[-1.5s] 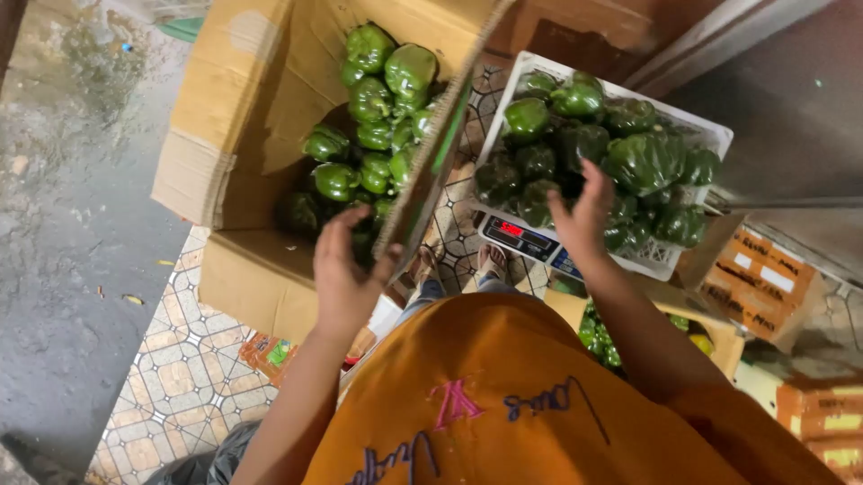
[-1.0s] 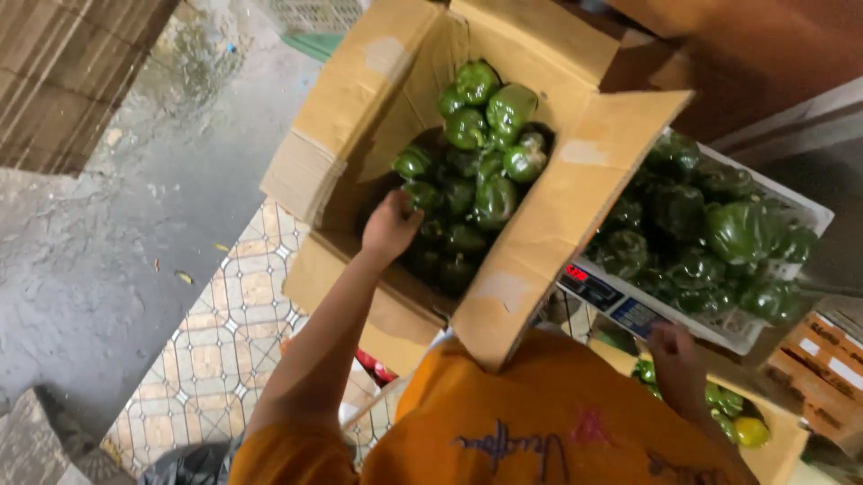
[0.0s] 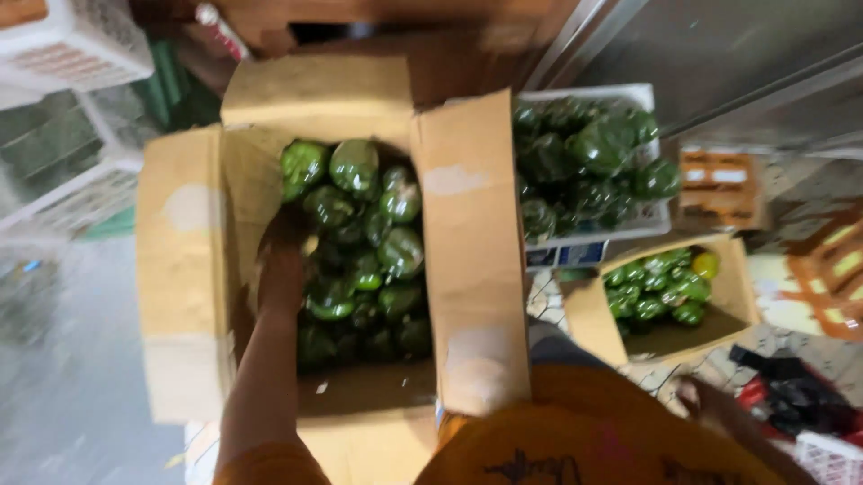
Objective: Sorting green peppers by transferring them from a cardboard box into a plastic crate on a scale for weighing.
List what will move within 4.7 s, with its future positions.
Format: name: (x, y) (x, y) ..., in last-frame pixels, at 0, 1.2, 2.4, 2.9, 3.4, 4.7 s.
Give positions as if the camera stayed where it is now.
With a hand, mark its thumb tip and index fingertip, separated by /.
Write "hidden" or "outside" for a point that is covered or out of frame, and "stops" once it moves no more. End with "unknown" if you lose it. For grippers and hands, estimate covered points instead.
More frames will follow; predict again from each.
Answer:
green pepper with long stem: (289, 232) (587, 249) (580, 318) (591, 333) (401, 364) hidden
wrapped green pepper: (328, 206) (328, 206) (328, 206) (328, 206) (328, 206) (307, 218)
left hand: (295, 273)/(292, 249) (534, 282)/(555, 243) (516, 356)/(494, 252) (560, 395)/(521, 280) (396, 426)/(405, 414) (335, 214)/(288, 218)
right hand: (676, 395)/(675, 379) (578, 305)/(607, 183) (633, 317)/(613, 252) (606, 344)/(576, 233) (439, 374)/(381, 338) unknown

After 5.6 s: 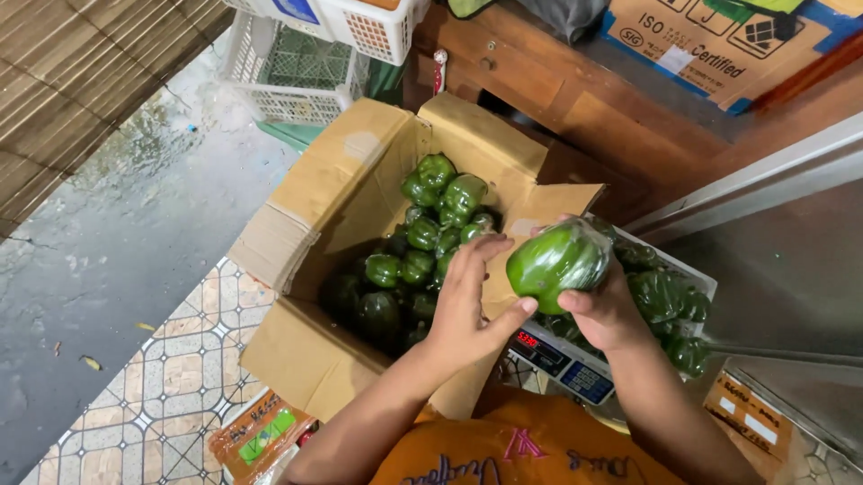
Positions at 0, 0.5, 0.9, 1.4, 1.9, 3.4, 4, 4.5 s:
wrapped green pepper: (557, 264) (555, 267) (561, 269) (501, 303) (404, 337) hidden (405, 345) (405, 345)
wrapped green pepper: (462, 198) (462, 198) (462, 198) (462, 198) (462, 198) (492, 279) (521, 297) (538, 292)
left hand: (535, 306)/(511, 238) (537, 295)/(510, 237) (535, 297)/(510, 241) (473, 251)/(514, 276) (426, 314)/(402, 278) (476, 327)/(459, 234) (517, 345)/(505, 253) (540, 356)/(509, 248)
right hand: (553, 303)/(559, 221) (549, 304)/(560, 219) (542, 312)/(573, 220) (490, 344)/(519, 279) (477, 360)/(472, 336) (551, 292)/(519, 261) (537, 360)/(574, 267) (523, 343)/(593, 273)

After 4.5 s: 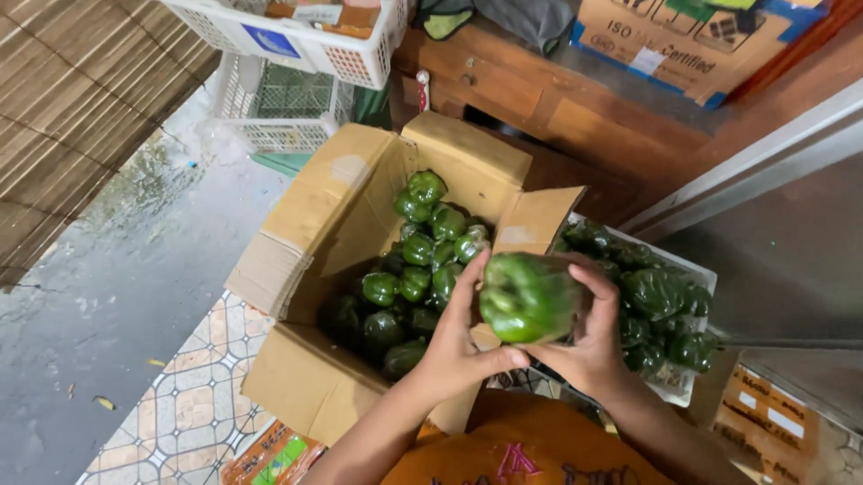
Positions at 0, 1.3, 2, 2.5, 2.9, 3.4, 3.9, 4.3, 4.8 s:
wrapped green pepper: (527, 298) (619, 288) (563, 316) stops
dark green wrapped pepper: (692, 350) (692, 350) (692, 350) (703, 340) (680, 332) (677, 339) stops
large open cardboard box: (402, 269) (408, 260) (402, 252) (399, 253) (400, 252) (399, 251) (406, 259) (409, 265) (402, 257)
left hand: (524, 360)/(488, 256) (440, 372)/(433, 330) (437, 361)/(433, 339) (434, 356)/(427, 337) (441, 356)/(435, 338) (446, 356)/(437, 342) (472, 377)/(460, 354) (433, 302)/(431, 286) (450, 194)/(409, 179)
right hand: (512, 349)/(571, 274) (606, 304)/(642, 275) (564, 333)/(594, 299) (693, 325)/(738, 345) (674, 327)/(717, 340) (705, 326)/(747, 350) (628, 305)/(677, 289) (462, 346)/(467, 320) (483, 331)/(479, 327)

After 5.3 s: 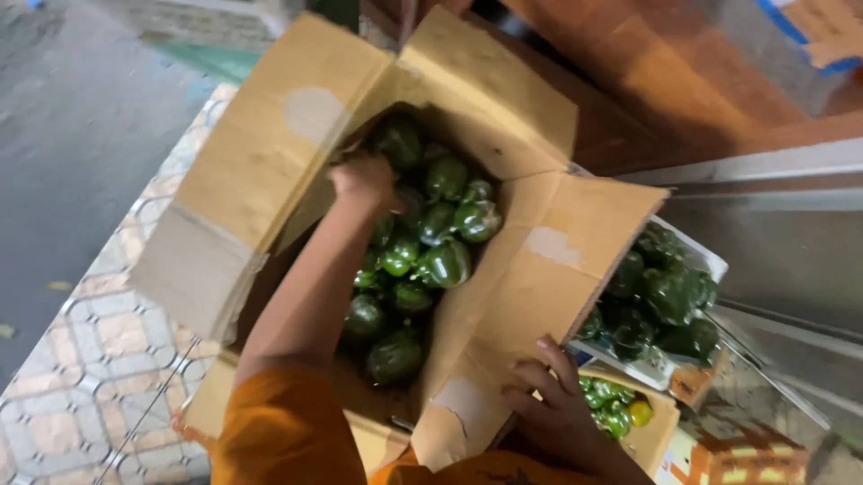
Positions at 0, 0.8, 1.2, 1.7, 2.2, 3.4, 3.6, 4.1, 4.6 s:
large wrapped green pepper: (371, 172) (452, 170) (533, 337) (674, 390) (646, 404) (641, 269) (586, 245) (573, 271) (608, 234)
large open cardboard box: (391, 249) (396, 248) (387, 260) (387, 260) (387, 260) (393, 262) (389, 264) (388, 267) (383, 253)
left hand: (410, 214)/(381, 178) (447, 174)/(434, 153) (544, 449)/(528, 307) outside/(620, 384) outside/(704, 420) (544, 461)/(593, 433) (571, 456)/(578, 427) (558, 450)/(558, 415) (537, 428)/(539, 390)
right hand: (513, 410)/(508, 397) (503, 404)/(506, 388) (567, 411)/(553, 372) outside/(808, 440) outside/(729, 406) (658, 332)/(699, 282) (603, 300)/(633, 247) (595, 331)/(632, 272) (636, 291)/(674, 244)

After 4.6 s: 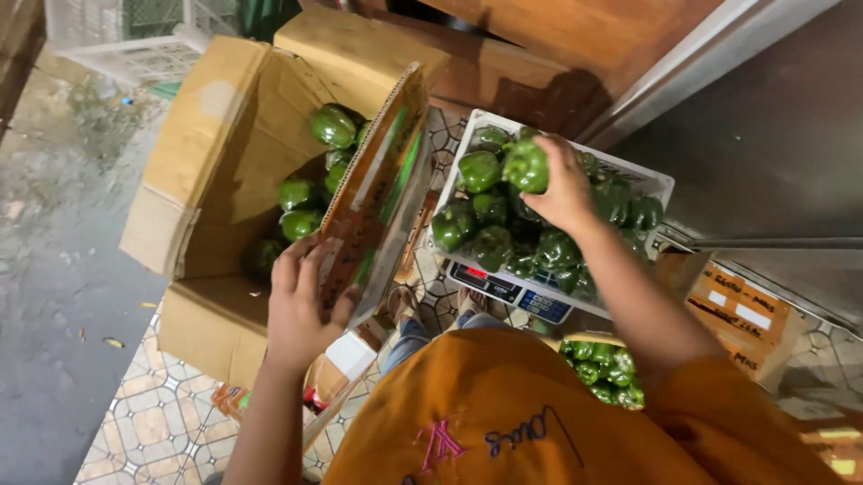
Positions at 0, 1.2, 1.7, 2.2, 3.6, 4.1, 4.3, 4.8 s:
large wrapped green pepper: (526, 166) hidden hidden (500, 171) stops
wrapped green pepper: (333, 125) (333, 125) (333, 119) (272, 127) (550, 221) (542, 214) (528, 208) (528, 213)
large open cardboard box: (283, 195) (342, 217) (342, 217) (342, 217) (299, 204) (281, 194) (278, 192) (280, 186)
left hand: (354, 286)/(330, 243) (306, 166)/(306, 164) (349, 107)/(325, 140) (283, 166)/(251, 97) (365, 261)/(369, 222) (320, 259)/(290, 220) stops
right hand: (523, 199)/(535, 143) (498, 257)/(496, 220) unknown

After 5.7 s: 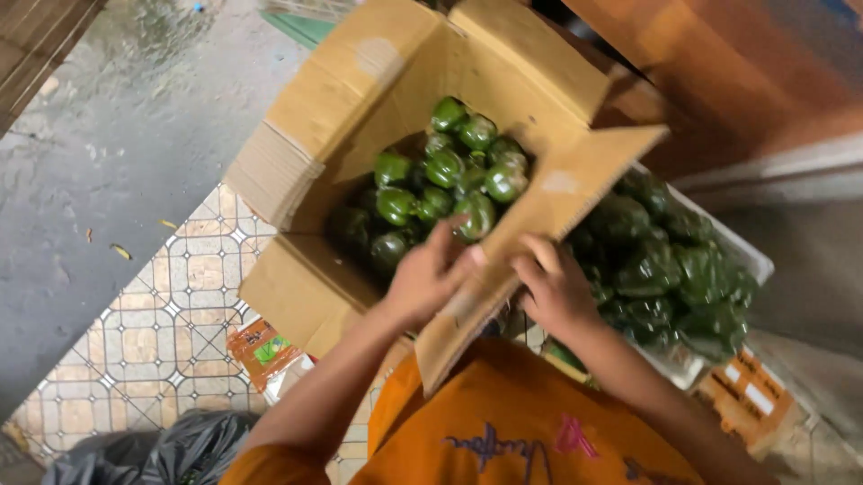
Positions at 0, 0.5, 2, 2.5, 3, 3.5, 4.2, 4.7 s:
wrapped green pepper: (506, 181) (511, 178) (601, 255) (597, 273) (623, 296) (643, 306) (768, 247) (667, 217)
large open cardboard box: (425, 182) (419, 188) (415, 232) (415, 232) (415, 232) (453, 209) (439, 181) (433, 182)
left hand: (481, 254)/(468, 218) (512, 209)/(521, 159) (564, 309)/(536, 186) (544, 278)/(568, 215) (578, 339)/(592, 273) (560, 354)/(552, 278) (484, 295)/(485, 266) (467, 286)/(465, 260)
right hand: (521, 281)/(511, 262) (536, 290)/(531, 269) (573, 312)/(647, 200) (572, 298)/(659, 241) (559, 340)/(683, 250) (606, 347)/(669, 274) (736, 260)/(788, 238) (654, 237)/(676, 198)

